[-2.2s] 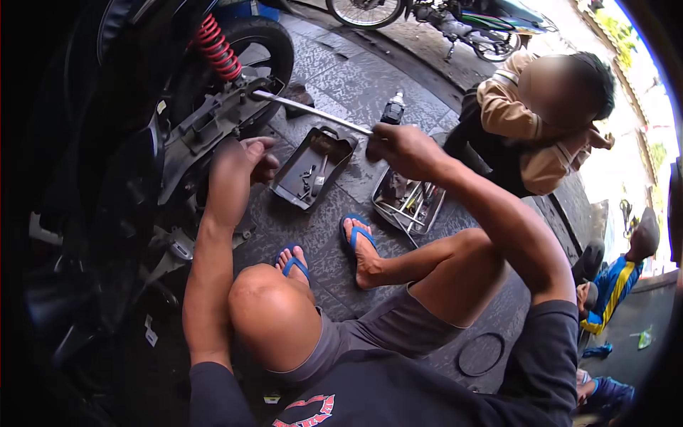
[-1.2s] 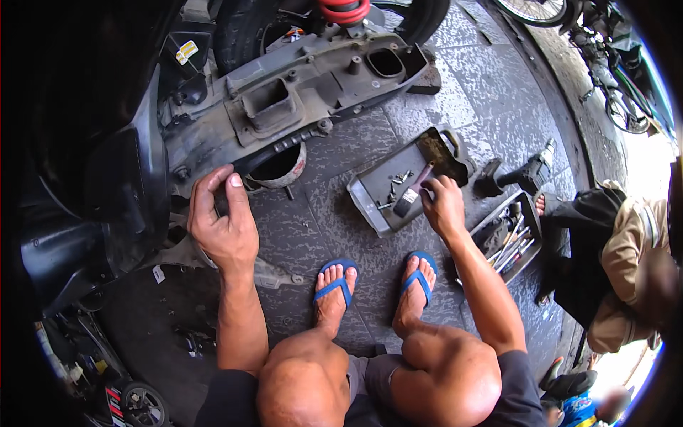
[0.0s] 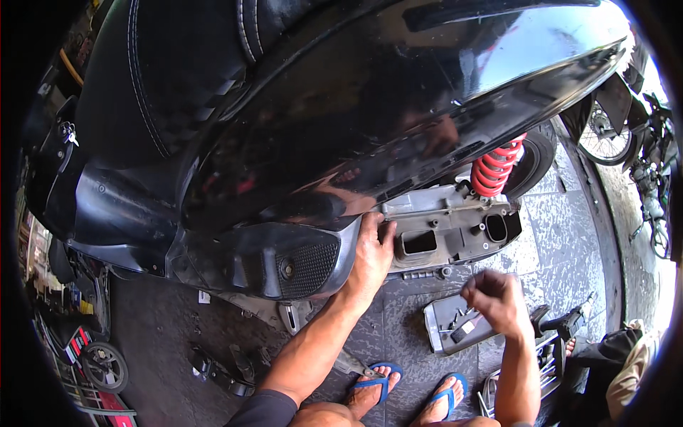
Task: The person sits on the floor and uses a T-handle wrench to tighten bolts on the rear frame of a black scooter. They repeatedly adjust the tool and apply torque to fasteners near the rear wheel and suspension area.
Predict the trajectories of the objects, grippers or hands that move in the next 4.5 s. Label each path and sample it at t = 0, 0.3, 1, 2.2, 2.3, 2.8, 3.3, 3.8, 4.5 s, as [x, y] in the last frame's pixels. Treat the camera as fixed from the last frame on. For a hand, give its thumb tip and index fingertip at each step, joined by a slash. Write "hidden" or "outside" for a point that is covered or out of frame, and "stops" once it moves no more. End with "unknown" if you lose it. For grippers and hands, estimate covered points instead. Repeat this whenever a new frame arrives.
left hand: [392, 225]/[380, 220] [393, 223]/[382, 223] [394, 223]/[383, 224] [386, 220]/[380, 219] [382, 221]/[376, 219] [375, 219]/[370, 213] [373, 218]/[368, 211] [385, 224]/[379, 218] [387, 228]/[383, 222]
right hand: [467, 294]/[471, 296] [414, 204]/[415, 201] [390, 195]/[391, 172] [388, 200]/[395, 195] [382, 202]/[387, 195] [377, 196]/[371, 163] [374, 194]/[370, 163] [377, 202]/[379, 187] [393, 196]/[390, 186]

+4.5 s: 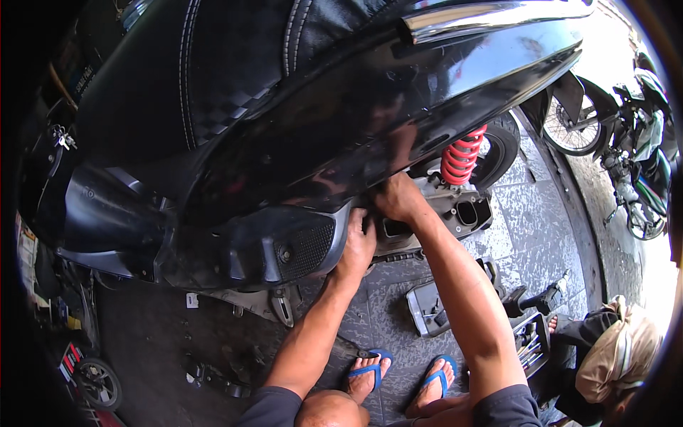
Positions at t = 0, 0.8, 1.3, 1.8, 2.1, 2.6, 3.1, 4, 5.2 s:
left hand: [368, 218]/[364, 213] [371, 219]/[365, 216] [372, 217]/[365, 216] [371, 219]/[365, 215] [371, 219]/[365, 214] [371, 218]/[365, 216] [370, 218]/[365, 214] [369, 218]/[353, 194] [352, 203]/[356, 182]
right hand: [372, 190]/[368, 181] [374, 190]/[368, 176] [373, 189]/[369, 176] [373, 187]/[366, 174] [373, 188]/[367, 174] [373, 190]/[365, 173] [372, 193]/[367, 179] [374, 192]/[368, 178] [369, 206]/[365, 197]

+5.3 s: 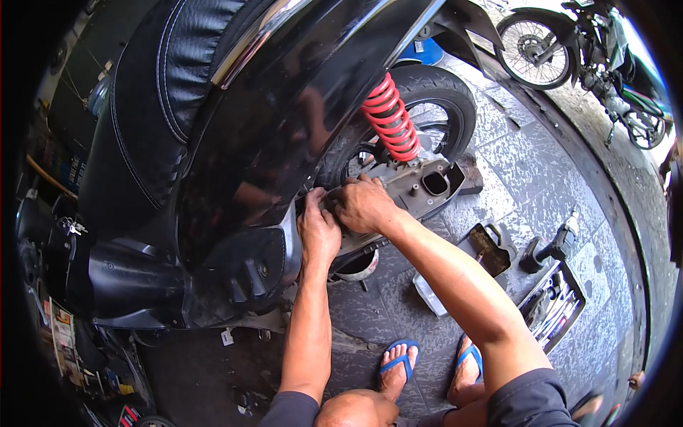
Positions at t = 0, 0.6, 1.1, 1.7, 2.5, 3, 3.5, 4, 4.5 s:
long steel T-handle wrench: hidden [538, 337] [534, 323] [652, 306] [372, 281] stops
left hand: [322, 209]/[320, 189] [314, 201]/[316, 192] [312, 199]/[318, 188] [323, 193]/[329, 184] [322, 194]/[329, 185] [323, 194]/[328, 186] [324, 195]/[328, 188] stops
right hand: [337, 207]/[336, 200] [544, 302]/[542, 300] [517, 340]/[521, 347] unknown

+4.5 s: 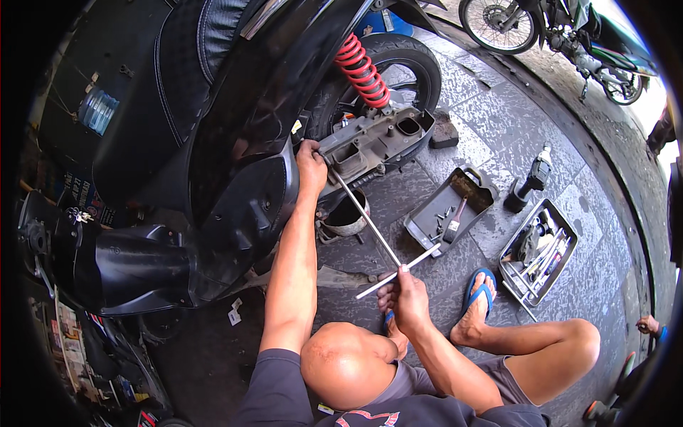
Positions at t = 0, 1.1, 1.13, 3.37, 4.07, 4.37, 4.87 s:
long steel T-handle wrench: [364, 215] [364, 212] [364, 212] [349, 210] stops
right hand: [403, 267]/[382, 280] [406, 262]/[389, 278] [409, 261]/[389, 280] [387, 270]/[389, 262] stops

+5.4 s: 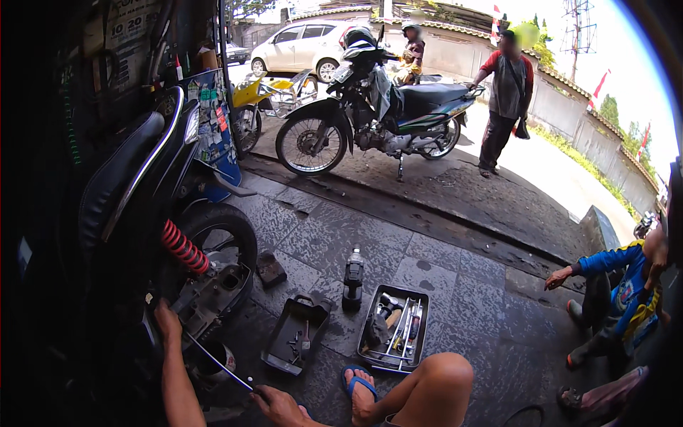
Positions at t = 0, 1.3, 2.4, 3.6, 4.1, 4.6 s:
right hand: [254, 396]/[255, 391] [251, 392]/[258, 384] [246, 379]/[242, 384] [245, 390]/[247, 389] [249, 396]/[255, 386] [257, 387]/[259, 399]

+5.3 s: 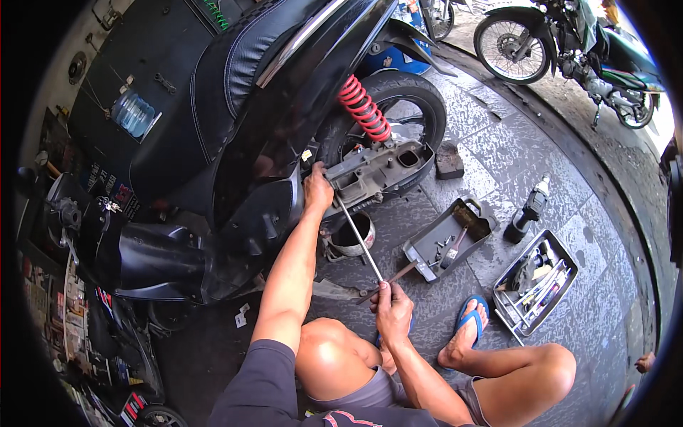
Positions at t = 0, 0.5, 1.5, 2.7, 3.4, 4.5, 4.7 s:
right hand: [384, 284]/[378, 292] [390, 282]/[378, 291] [385, 287]/[381, 289] [387, 285]/[372, 300] [386, 287]/[366, 304] [380, 288]/[367, 302] [381, 293]/[379, 302]

